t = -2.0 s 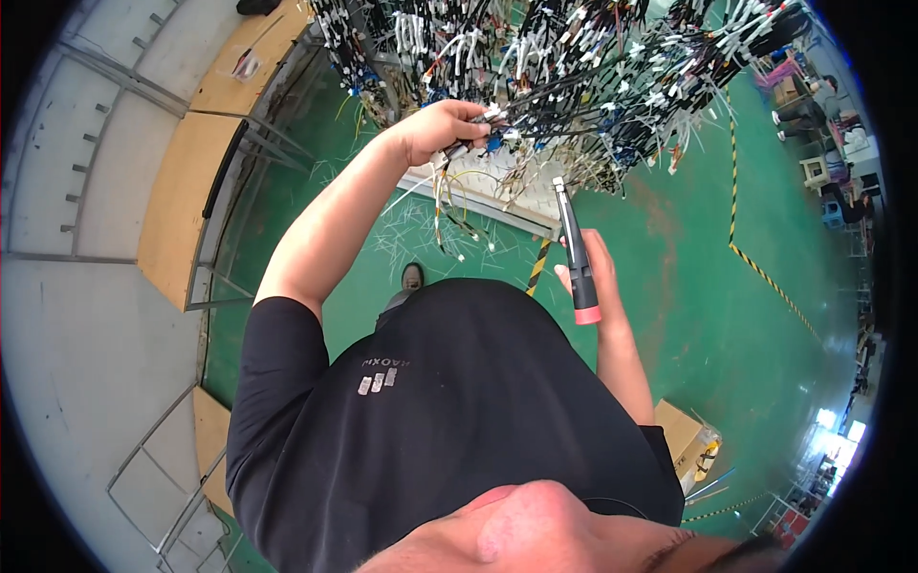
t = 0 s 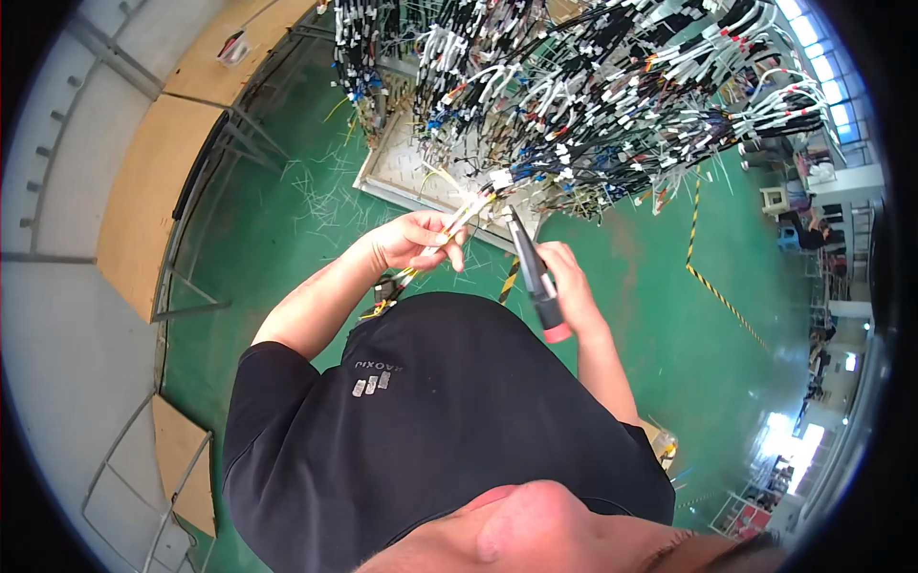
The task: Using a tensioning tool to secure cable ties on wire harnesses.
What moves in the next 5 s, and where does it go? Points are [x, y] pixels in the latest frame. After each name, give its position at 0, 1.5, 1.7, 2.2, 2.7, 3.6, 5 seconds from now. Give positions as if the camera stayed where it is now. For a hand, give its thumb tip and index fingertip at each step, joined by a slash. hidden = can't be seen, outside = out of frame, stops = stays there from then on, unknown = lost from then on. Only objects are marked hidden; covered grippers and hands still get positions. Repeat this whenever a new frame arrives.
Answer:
black cable tie gun with red cap: [535, 276] [565, 342] [571, 351] [573, 367] [563, 362] [596, 378] [563, 362]
wire harness with yellow leads and blue connector: [495, 186] [537, 255] [548, 265] [567, 290] [551, 283] [551, 288] [563, 291]
left hand: [443, 237]/[453, 240] [495, 275]/[491, 269] [509, 284]/[505, 277] [524, 306]/[529, 301] [528, 329]/[537, 317] [539, 317]/[548, 322] [522, 309]/[527, 300]
right hand: [536, 278]/[534, 253] [550, 360]/[551, 325] [558, 366]/[558, 335] [555, 369]/[563, 349] [564, 368]/[575, 348] [574, 387]/[588, 361] [540, 369]/[546, 364]

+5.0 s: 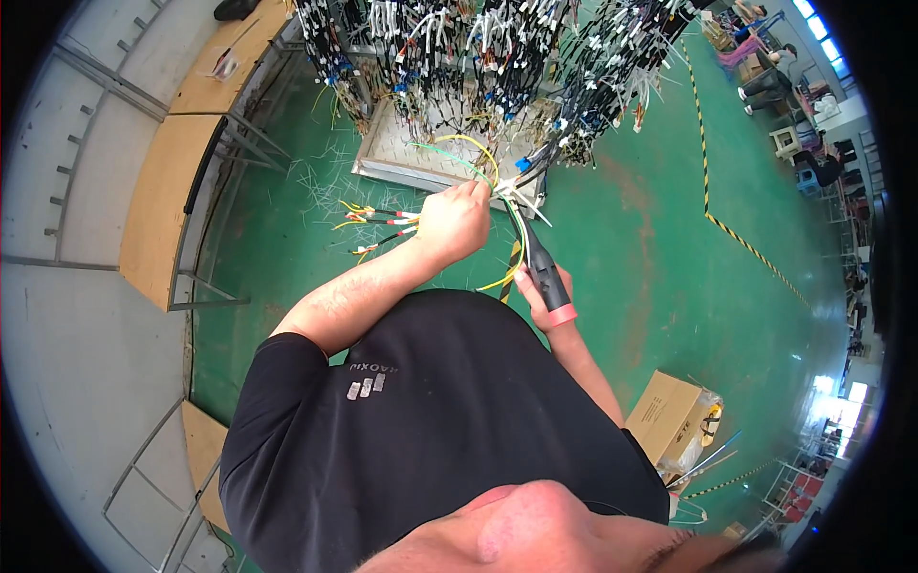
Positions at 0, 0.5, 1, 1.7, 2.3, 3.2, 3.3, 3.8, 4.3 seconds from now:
black cable tie gun with red cap: [539, 264] [539, 274] [552, 261] [547, 252] [541, 244] [535, 237] [531, 235] [507, 229] [520, 189]
wire harness with yellow leads and blue connector: [516, 180] [510, 179] [501, 169] [500, 175] [506, 178] [496, 168] [486, 157] [449, 130] [466, 138]
left hand: [477, 206]/[480, 196] [491, 211]/[490, 223] [468, 194]/[472, 182] [473, 203]/[471, 206] [466, 202]/[464, 199] [449, 196]/[451, 188] [436, 182]/[437, 174] [417, 162]/[407, 156] [421, 181]/[410, 172]
right hand: [513, 273]/[522, 271] [516, 281]/[535, 279] [531, 286]/[533, 258] unknown

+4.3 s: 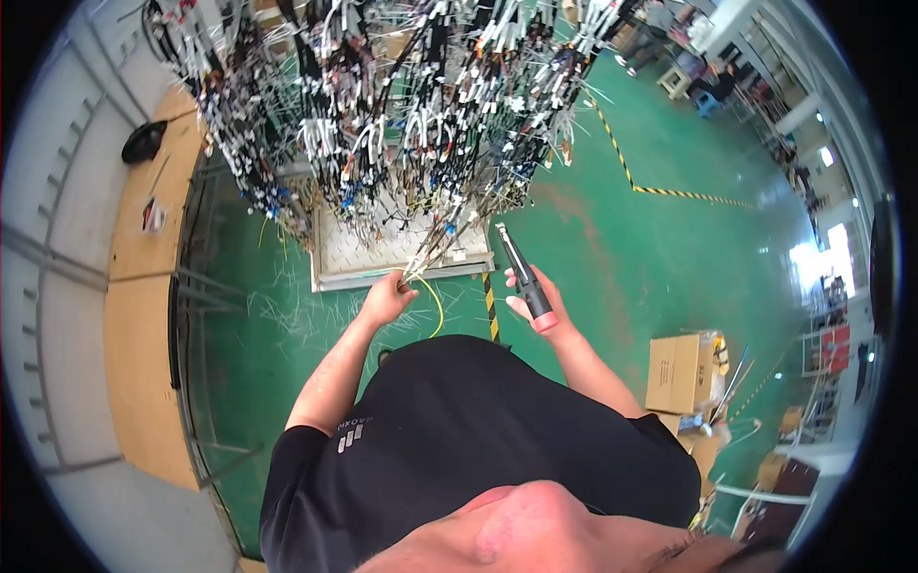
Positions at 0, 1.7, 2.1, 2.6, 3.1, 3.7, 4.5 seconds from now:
black cable tie gun with red cap: [525, 279] [546, 164] [553, 188] [574, 186] [586, 123] [553, 100] [614, 121]
wire harness with yellow leads and blue connector: [442, 239] [474, 139] [487, 146] [483, 142] [470, 114] [468, 111] hidden
left hand: [417, 294]/[402, 289] [482, 157]/[480, 164] [502, 163]/[489, 167] [490, 156]/[479, 153] [458, 138]/[457, 141] [466, 134]/[463, 134] [553, 159]/[545, 148]
right hand: [508, 302]/[512, 275] [543, 183]/[525, 147] [557, 189]/[555, 173] [556, 195]/[563, 179] [569, 135]/[568, 120] [545, 111]/[536, 104] [616, 137]/[577, 125]

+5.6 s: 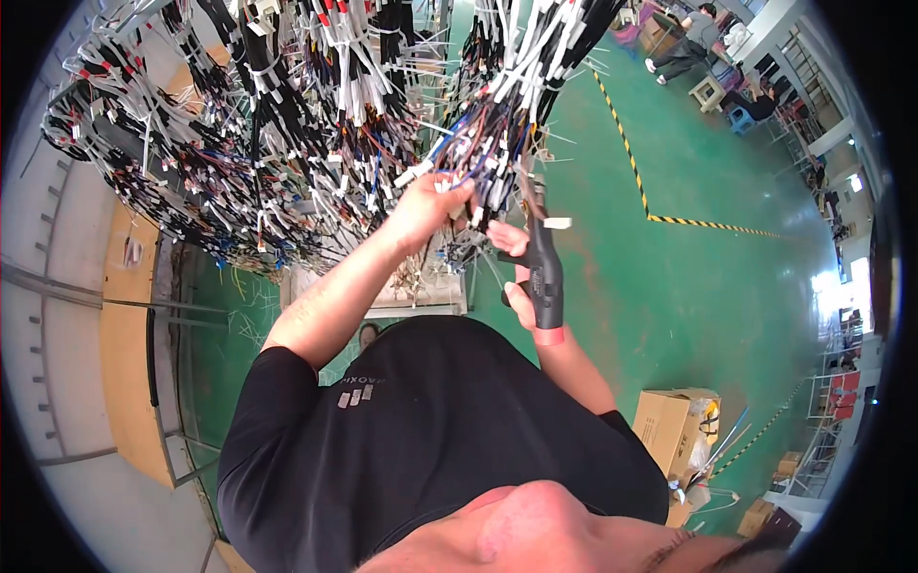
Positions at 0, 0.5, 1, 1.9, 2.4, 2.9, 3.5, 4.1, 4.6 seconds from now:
black cable tie gun with red cap: [544, 264] [506, 255] [505, 242] [505, 243] [556, 235] [533, 285] [513, 268] [532, 273] [520, 313]
black wire harness with white cable ties: [470, 172] [440, 177] [447, 182] [441, 195] [412, 169] [439, 219] [380, 247] [425, 260] [428, 269]
left hand: [473, 183]/[473, 196] [447, 186]/[446, 189] [457, 225]/[452, 176] [450, 222]/[446, 218] [419, 196]/[411, 192] [421, 255]/[450, 235] [346, 291]/[380, 283] [412, 315]/[429, 300] [426, 327]/[431, 296]
right hand: [504, 283]/[512, 251] [479, 274]/[482, 240] [480, 272]/[481, 235] [495, 256]/[492, 218] [547, 272]/[528, 241] [512, 306]/[512, 280] [509, 288]/[501, 267] [517, 307]/[503, 269] [501, 334]/[498, 296]

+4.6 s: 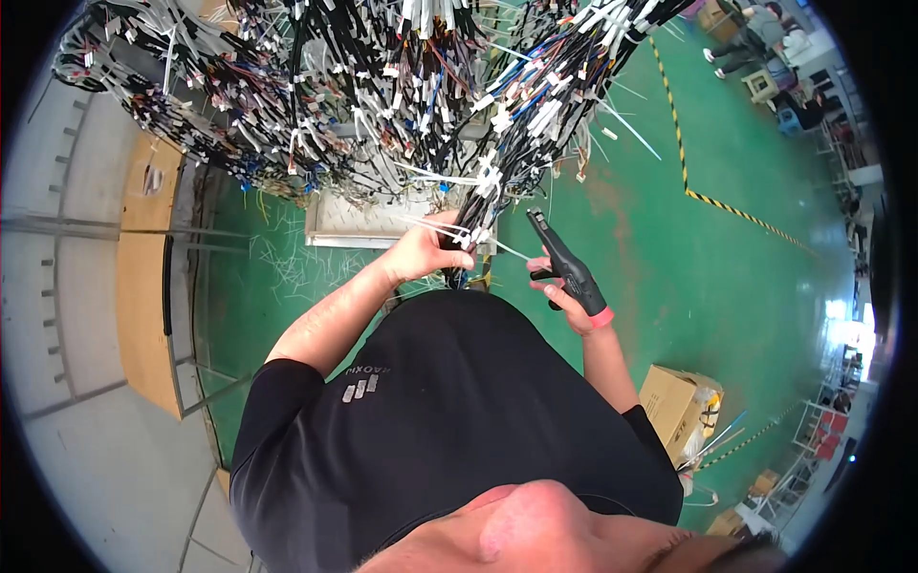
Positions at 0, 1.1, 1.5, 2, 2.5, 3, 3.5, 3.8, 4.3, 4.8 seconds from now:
black cable tie gun with red cap: [568, 268] [512, 298] [527, 297] [545, 277] [538, 296] [542, 227] [550, 232] stops
black wire harness with white cable ties: [480, 208] [438, 195] [449, 207] [457, 196] [462, 191] [455, 183] [457, 181] [458, 176] stops
left hand: [471, 270]/[480, 236] [433, 246]/[428, 242] [446, 253]/[452, 245] [461, 251]/[457, 242] [470, 242]/[460, 231] [425, 221]/[449, 236] [430, 222]/[453, 237] [431, 221]/[453, 236] [432, 218]/[454, 238] [446, 225]/[459, 243]
right hand: [546, 287]/[546, 246] [484, 315]/[494, 292] [527, 306]/[527, 278] [553, 279]/[563, 256] [538, 281]/[545, 260] [519, 257]/[505, 218] [528, 265]/[510, 221] [531, 264]/[513, 220] [538, 264]/[519, 220] [531, 255]/[531, 241]

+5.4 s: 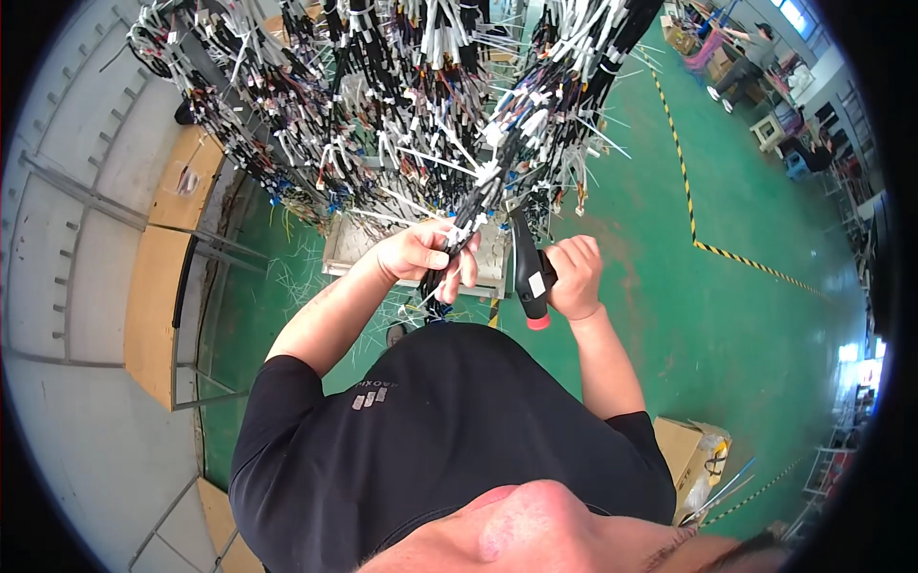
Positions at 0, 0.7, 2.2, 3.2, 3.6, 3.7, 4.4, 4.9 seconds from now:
black cable tie gun with red cap: [528, 268] [543, 289] [591, 222] [556, 210] [576, 236] [576, 234] [558, 243] [542, 267]
black wire harness with white cable ties: [476, 203] [497, 209] [494, 182] [490, 182] [490, 186] [491, 185] [488, 181] [487, 189]
left hand: [442, 258]/[473, 247] [502, 260]/[494, 256] [441, 238]/[459, 205] [442, 231]/[453, 210] [434, 229]/[449, 202] [435, 228]/[447, 203] [434, 229]/[447, 205] [437, 229]/[445, 214]
right hand: [542, 261]/[549, 255] [539, 288]/[551, 264] [581, 253]/[570, 213] [548, 224]/[559, 220] [566, 255]/[562, 228] [560, 262]/[555, 232] [546, 255]/[558, 249] [524, 294]/[524, 262]

